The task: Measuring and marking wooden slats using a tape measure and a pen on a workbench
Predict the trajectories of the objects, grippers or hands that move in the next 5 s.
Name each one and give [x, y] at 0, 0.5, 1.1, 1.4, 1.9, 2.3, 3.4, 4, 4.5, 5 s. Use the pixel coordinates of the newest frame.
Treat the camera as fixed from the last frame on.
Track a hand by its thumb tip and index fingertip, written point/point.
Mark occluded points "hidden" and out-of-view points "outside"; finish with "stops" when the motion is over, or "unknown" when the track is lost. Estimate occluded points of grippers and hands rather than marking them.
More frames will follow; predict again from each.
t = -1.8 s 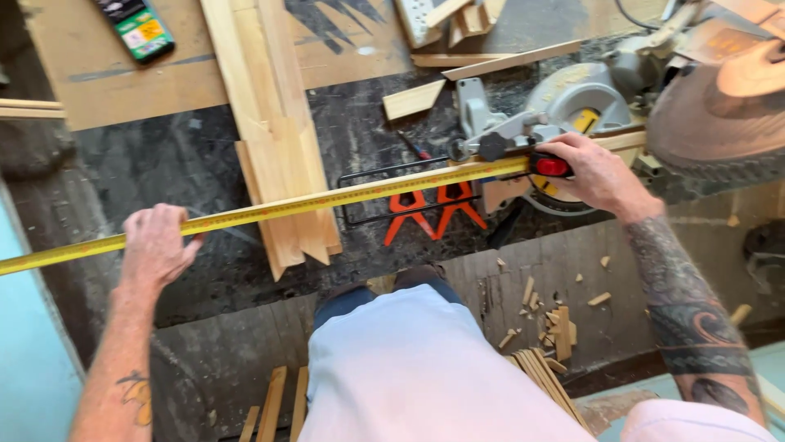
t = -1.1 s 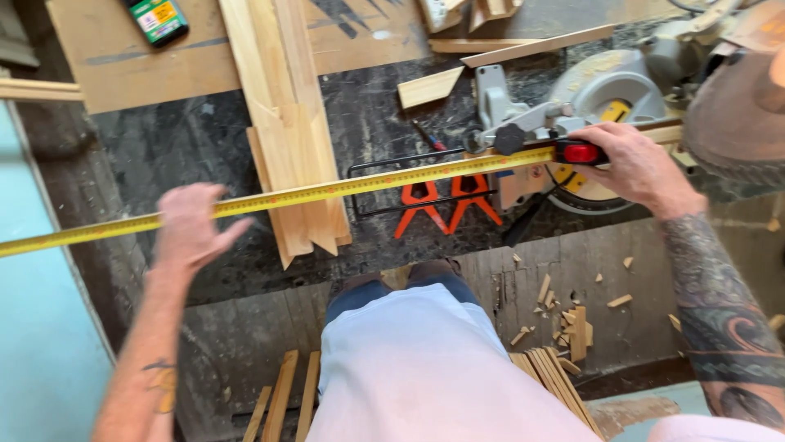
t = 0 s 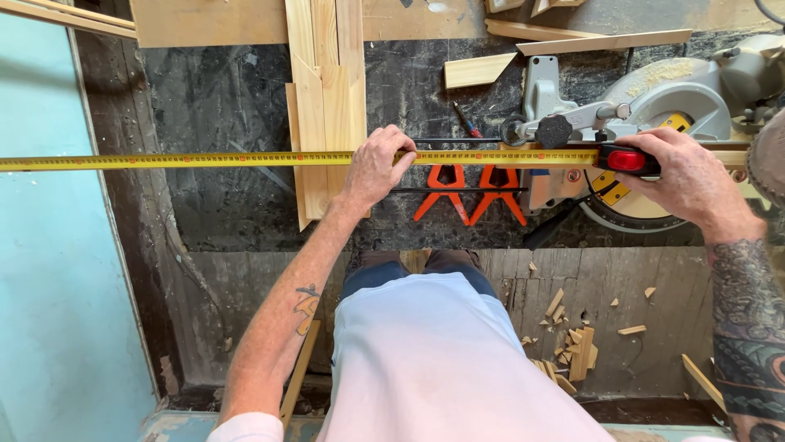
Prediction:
red and black tape measure: [627, 160] [628, 161] [629, 160] [621, 157] [593, 159] [567, 163] [542, 157] [533, 156] [529, 153] [526, 152]
red and blue pen: [467, 120] [467, 120] [467, 120] [467, 120] [467, 120] [467, 120] [434, 88] [469, 179] stops
left hand: [414, 154]/[410, 154] [432, 156]/[429, 153] [432, 156]/[427, 154] [433, 155]/[428, 153] [432, 156]/[426, 154] [432, 161]/[428, 159] [434, 156]/[428, 152] [431, 155]/[427, 152] stops
right hand: [621, 179]/[619, 141] [621, 179]/[619, 142] [619, 181]/[620, 141] [612, 179]/[623, 131] [593, 180]/[619, 127] [450, 156]/[443, 154] [434, 94]/[430, 88] [447, 172]/[444, 166] stops

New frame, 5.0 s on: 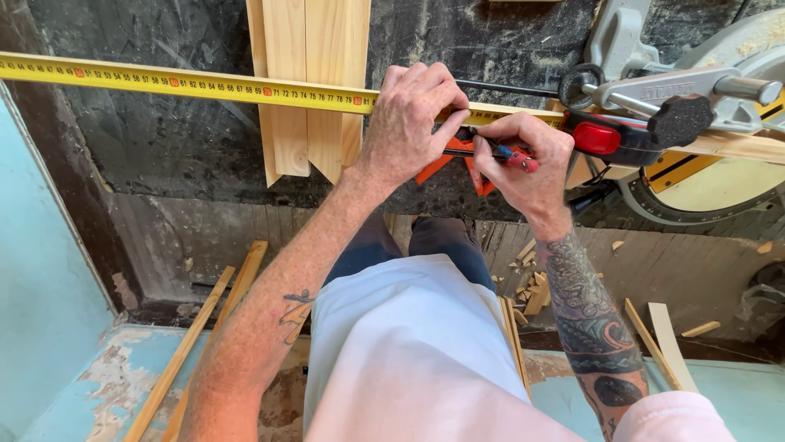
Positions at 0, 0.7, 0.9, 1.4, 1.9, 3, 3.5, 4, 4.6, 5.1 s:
red and black tape measure: [610, 139] [609, 139] [608, 140] [609, 140] [609, 141] [599, 157] [619, 228] [447, 118] outside outside
red and blue pen: [505, 152] [505, 150] [505, 153] [506, 152] [506, 152] [632, 189] [684, 243] [516, 154] outside hidden
long wooden slat: [356, 91] [356, 91] [356, 91] [356, 91] [356, 91] [356, 91] [356, 91] [356, 91] [356, 91] [328, 101]
left hand: [466, 109]/[457, 111] [468, 108]/[457, 112] [466, 110]/[456, 111] [467, 110]/[456, 111] [467, 110]/[457, 111] [465, 115]/[456, 113] [160, 141]/[139, 176] [353, 376]/[334, 290] [350, 179]/[350, 145] [407, 131]/[409, 92]
right hand: [484, 137]/[485, 137] [483, 136]/[481, 135] [485, 137]/[482, 137] [486, 138]/[483, 138] [485, 135]/[483, 134] [597, 177]/[637, 161] [616, 246]/[671, 224] [431, 159]/[495, 128] outside outside

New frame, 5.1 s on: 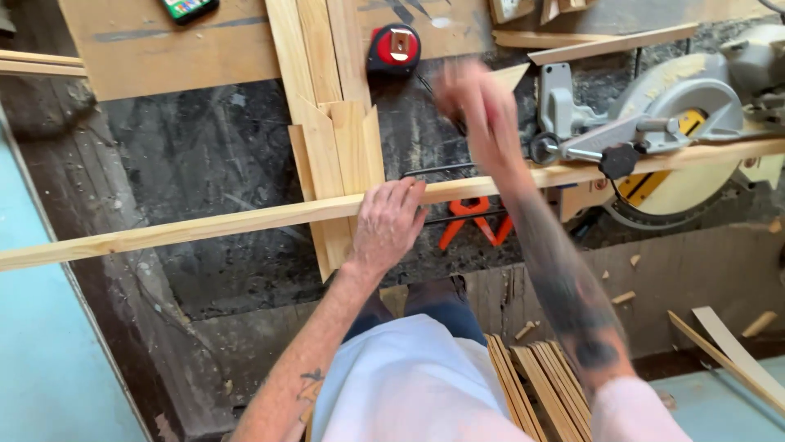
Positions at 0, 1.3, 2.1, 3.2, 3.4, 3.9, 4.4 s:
red and blue pen: hidden [517, 228] [514, 217] [540, 229] [601, 243] [664, 201] [651, 195]
long wooden slat: [356, 205] [424, 209] [421, 210] [430, 208] [442, 207] [433, 210] [423, 211]
left hand: [427, 211]/[422, 185] [445, 214]/[418, 207] [447, 208]/[419, 206] [448, 214]/[417, 208] [447, 216]/[417, 211] [443, 224]/[410, 214] [423, 228]/[416, 203]
right hand: [461, 81]/[443, 99] [488, 218]/[493, 216] [486, 208]/[491, 204] [507, 217]/[507, 213] [581, 215]/[577, 209] [645, 185]/[652, 181] [632, 190]/[643, 178]

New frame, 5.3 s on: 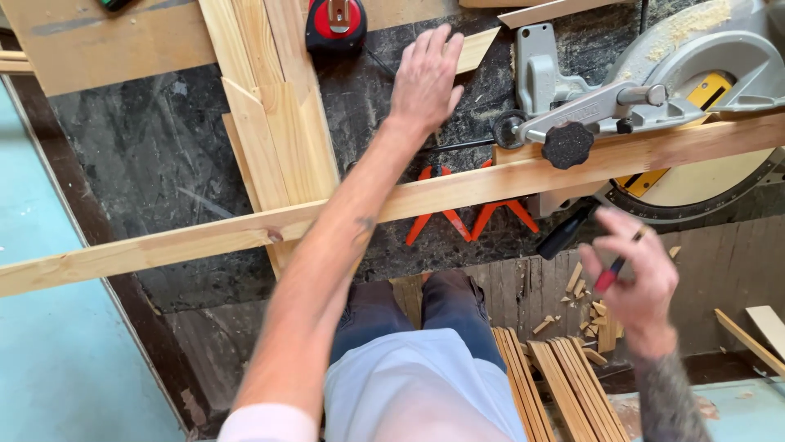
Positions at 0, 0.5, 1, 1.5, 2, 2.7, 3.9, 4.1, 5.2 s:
red and blue pen: [613, 269] [522, 292] [466, 262] [455, 257] [434, 226] [429, 218] stops
short angled wood offcut: [472, 50] [400, 159] [388, 206] [379, 210] [380, 210] [382, 207] stops
left hand: [463, 88]/[456, 37] [400, 180]/[401, 135] [373, 230]/[383, 185] [365, 235]/[375, 191] [369, 229]/[375, 190] [376, 224]/[379, 190] [379, 219]/[384, 187] stops
right hand: [582, 248]/[598, 236] [505, 268]/[493, 256] [451, 235]/[445, 225] [447, 228]/[442, 213] [421, 202]/[431, 205] [421, 194]/[426, 200] stops

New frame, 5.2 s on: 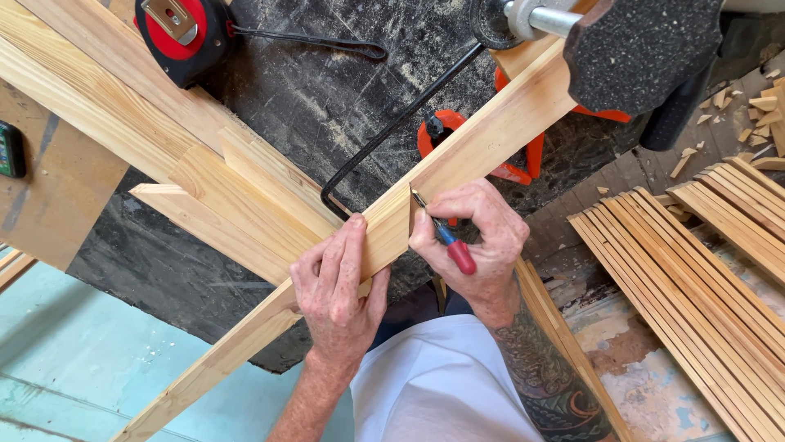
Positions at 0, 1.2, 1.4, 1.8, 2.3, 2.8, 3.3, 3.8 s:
left hand: [385, 248]/[362, 219] [387, 250]/[363, 221] [386, 248]/[363, 219] [387, 249]/[364, 219] [384, 250]/[363, 220] [384, 249]/[362, 220] [385, 253]/[373, 233] [386, 253]/[375, 235]

